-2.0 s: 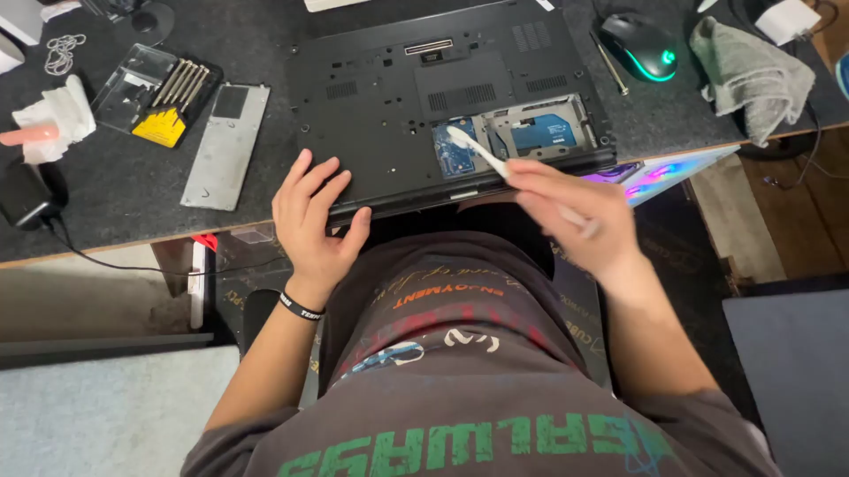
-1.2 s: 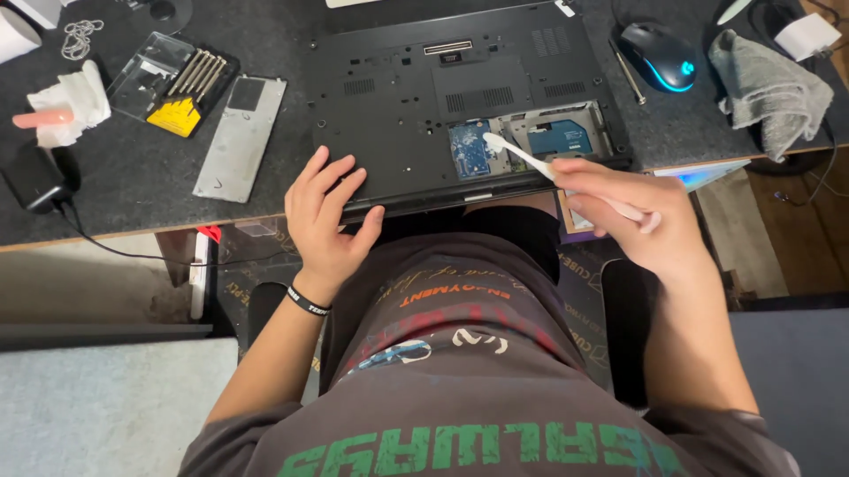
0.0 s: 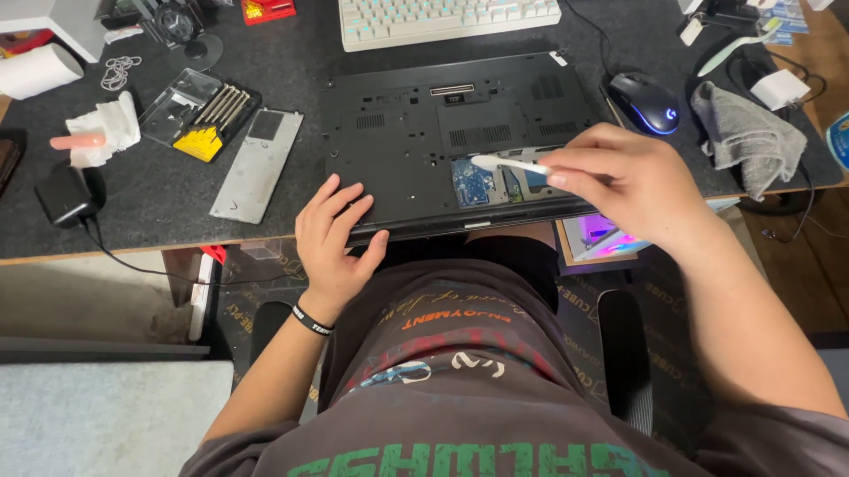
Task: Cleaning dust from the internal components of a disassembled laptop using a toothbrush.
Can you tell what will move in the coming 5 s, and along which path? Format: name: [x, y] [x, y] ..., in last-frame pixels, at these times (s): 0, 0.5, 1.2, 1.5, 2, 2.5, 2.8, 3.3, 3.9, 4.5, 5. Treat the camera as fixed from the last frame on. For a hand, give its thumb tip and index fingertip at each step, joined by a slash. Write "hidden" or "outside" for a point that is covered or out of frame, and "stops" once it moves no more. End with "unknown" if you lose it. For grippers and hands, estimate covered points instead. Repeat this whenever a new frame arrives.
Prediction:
white and pink toothbrush: [550, 171] [541, 165] [530, 153] [531, 155] [541, 159] [541, 177] [545, 180] [525, 219] [506, 214] [493, 215] [489, 264]
left hand: [385, 229]/[370, 201] [391, 228]/[374, 199] [385, 229]/[370, 202] [387, 229]/[372, 202] [385, 230]/[370, 202] [385, 231]/[369, 202] [385, 230]/[370, 202] [389, 229]/[372, 200] [405, 248]/[393, 222] [401, 247]/[400, 227] [492, 275]/[500, 229]
right hand: [554, 183]/[542, 159] [536, 174]/[531, 165] [532, 165]/[517, 147] [535, 164]/[521, 150] [547, 165]/[532, 152] [548, 183]/[536, 166] [549, 186]/[537, 169] [523, 224]/[524, 218] [510, 216]/[515, 222] [504, 240]/[494, 211] [472, 313]/[479, 271]

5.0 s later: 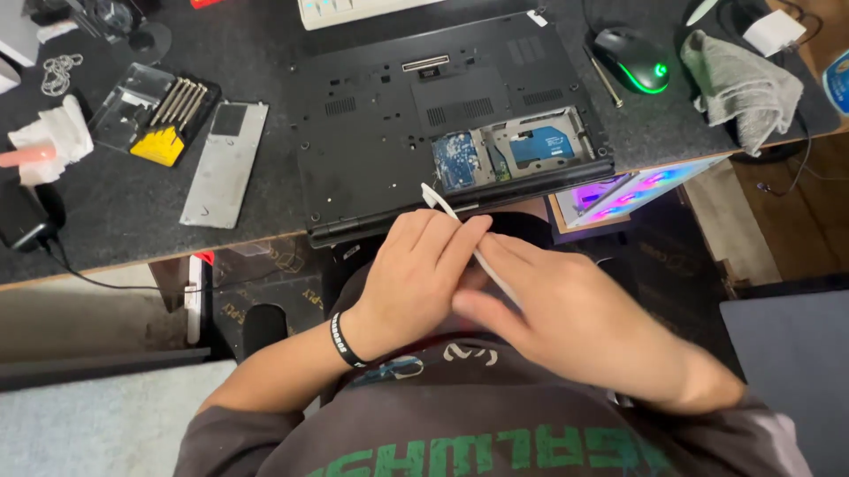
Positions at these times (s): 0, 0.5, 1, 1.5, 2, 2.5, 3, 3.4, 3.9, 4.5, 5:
white and pink toothbrush: [478, 252] [424, 243] [428, 238] [430, 238] [432, 232] [486, 221] [523, 197] [531, 187] [517, 189] [541, 191] [538, 194]
black computer mouse with colored lights: [631, 58] [631, 58] [633, 52] [640, 52] [649, 57] stops
left hand: [482, 262]/[487, 214] [453, 222]/[450, 205] [458, 240]/[454, 199] [461, 264]/[451, 200] [469, 243]/[455, 225] [494, 226]/[507, 142] [382, 218]/[357, 173] [408, 233]/[384, 190] [426, 241]/[416, 216] [420, 237]/[414, 222] [413, 248]/[399, 214]
right hand: [464, 306]/[467, 261] [612, 53]/[648, 12] [622, 62]/[626, 29] [629, 57]/[633, 30] [631, 47]/[660, 8] [456, 266]/[465, 209] [511, 204]/[512, 194] [514, 201]/[524, 193] [514, 203]/[502, 185] [536, 206]/[534, 188] [535, 186]/[524, 181]

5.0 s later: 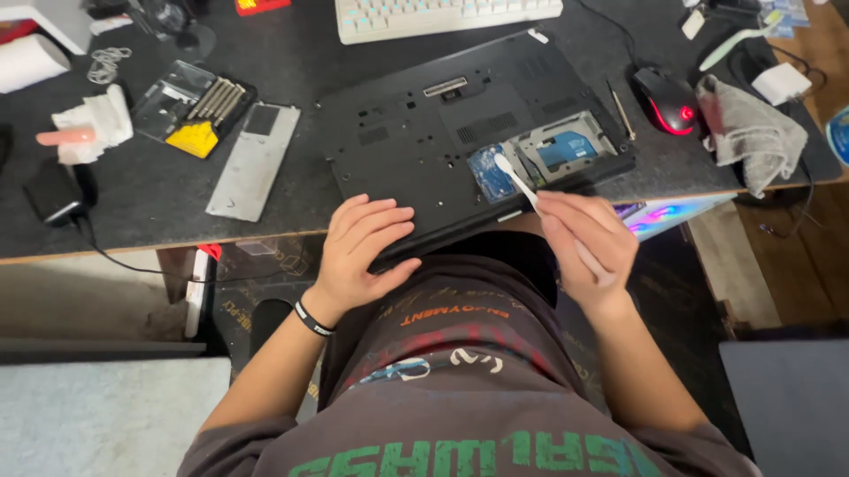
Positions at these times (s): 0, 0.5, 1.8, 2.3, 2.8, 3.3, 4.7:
white and pink toothbrush: [550, 219] [573, 220] [543, 217] [526, 219] [573, 205] [571, 181] [607, 174]
black laptop: [470, 138] [473, 139] [471, 135] [470, 135] [473, 140] [480, 154] [483, 157]
left hand: [425, 260]/[415, 225] [443, 269]/[437, 243] [468, 286]/[468, 264] [466, 280]/[470, 266] [389, 168]/[378, 107] [432, 273]/[403, 183] [422, 269]/[411, 229]
right hand: [549, 212]/[538, 205] [579, 208]/[566, 205] [537, 207]/[530, 204] [522, 211]/[516, 211] [581, 238]/[578, 192] [547, 197]/[561, 169] [620, 183]/[610, 163]

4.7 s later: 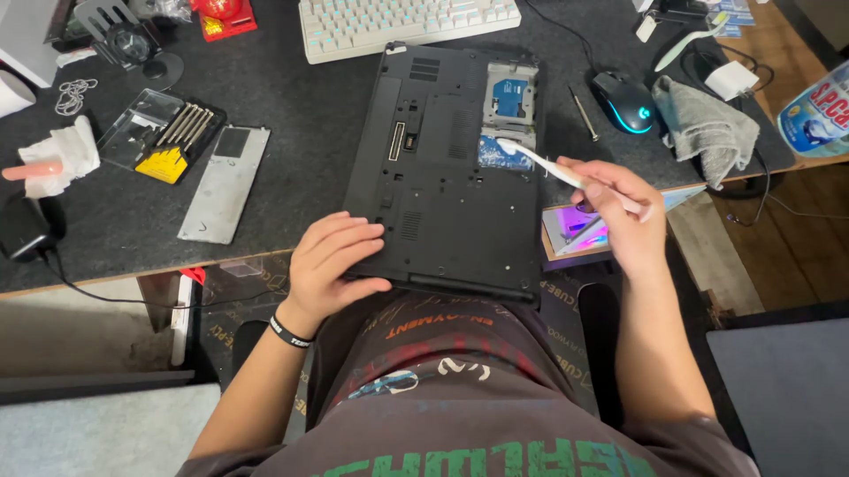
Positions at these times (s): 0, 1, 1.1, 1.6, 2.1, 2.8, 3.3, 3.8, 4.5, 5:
white and pink toothbrush: [570, 176] [516, 205] [507, 202] [533, 198] [566, 192] [589, 175] [587, 177] [577, 186] [522, 186] [552, 185]
left hand: [397, 281]/[383, 242] [391, 280]/[381, 236] [399, 285]/[384, 237] [426, 296]/[418, 263] [391, 271]/[377, 237] [378, 262]/[387, 226] [366, 253]/[385, 221] [368, 254]/[385, 221] [448, 296]/[461, 270] [423, 288]/[451, 269]
right hand: [583, 184]/[573, 165] [497, 232]/[509, 195] [485, 225]/[501, 185] [531, 213]/[541, 192] [588, 205]/[571, 188] [619, 194]/[603, 171] [612, 200]/[599, 175] [598, 212]/[587, 185] [507, 200]/[512, 173] [553, 200]/[548, 177]

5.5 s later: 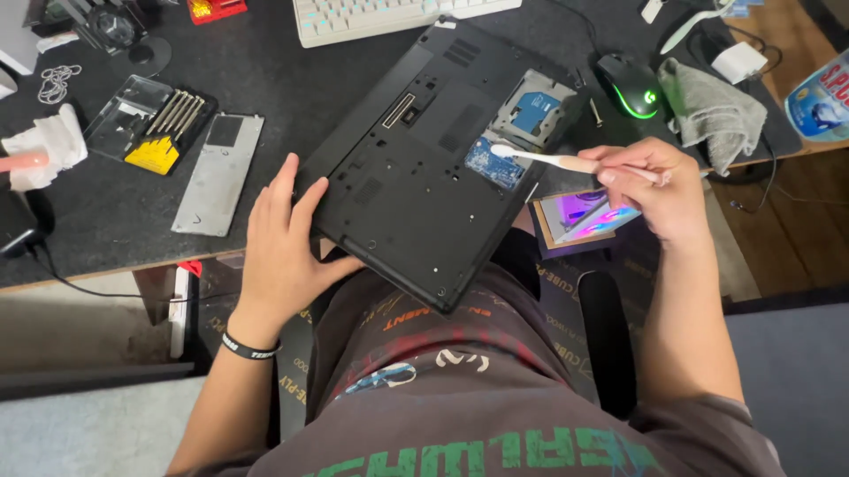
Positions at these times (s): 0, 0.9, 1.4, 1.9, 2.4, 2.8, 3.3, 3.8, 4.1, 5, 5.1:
white and pink toothbrush: [577, 163] [577, 171] [601, 187] [559, 192] [562, 181] [552, 192] [548, 182] [582, 184] [582, 180] [574, 175] [548, 183]
left hand: [366, 255]/[320, 180] [348, 225]/[314, 171] stops
right hand: [606, 181]/[614, 171] [608, 188]/[611, 177] [631, 205]/[632, 191] [590, 210]/[590, 196] [589, 199]/[589, 184] [582, 213]/[581, 198] [571, 200]/[571, 187] [616, 196]/[616, 188] [616, 193]/[616, 185] [601, 189]/[604, 176] [571, 203]/[574, 189]

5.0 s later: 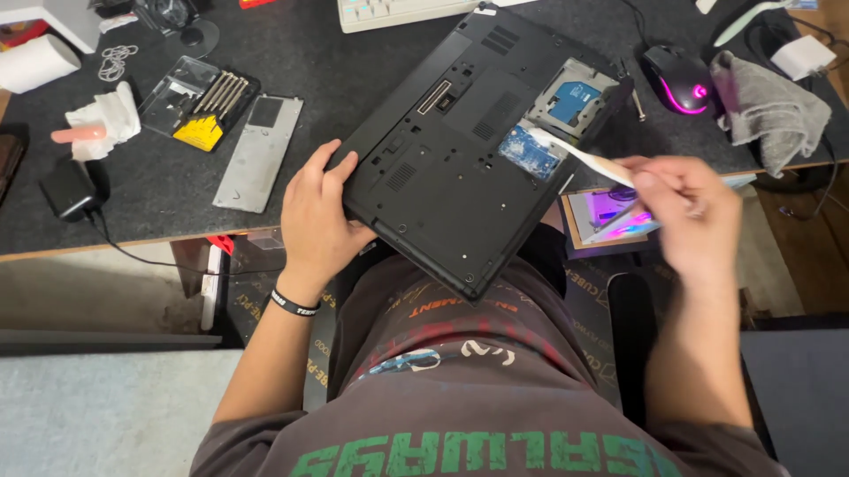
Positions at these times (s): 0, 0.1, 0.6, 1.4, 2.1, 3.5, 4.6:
white and pink toothbrush: [613, 170] [585, 176] [603, 171] [597, 174] [579, 185] [557, 176] [568, 172]
black laptop: [482, 146] [484, 144] [481, 144] [481, 142] [483, 145] [508, 137] [512, 136]
left hand: [384, 208]/[352, 155] [384, 208]/[352, 153] [384, 208]/[352, 155] [381, 208]/[351, 154] [384, 209]/[352, 155] [546, 296]/[564, 276] [537, 292]/[556, 277]
right hand: [641, 185]/[645, 172] [608, 198]/[612, 183] [628, 190]/[633, 175] [626, 198]/[629, 187] [606, 198]/[589, 193] [539, 201]/[549, 168] [574, 210]/[562, 180]

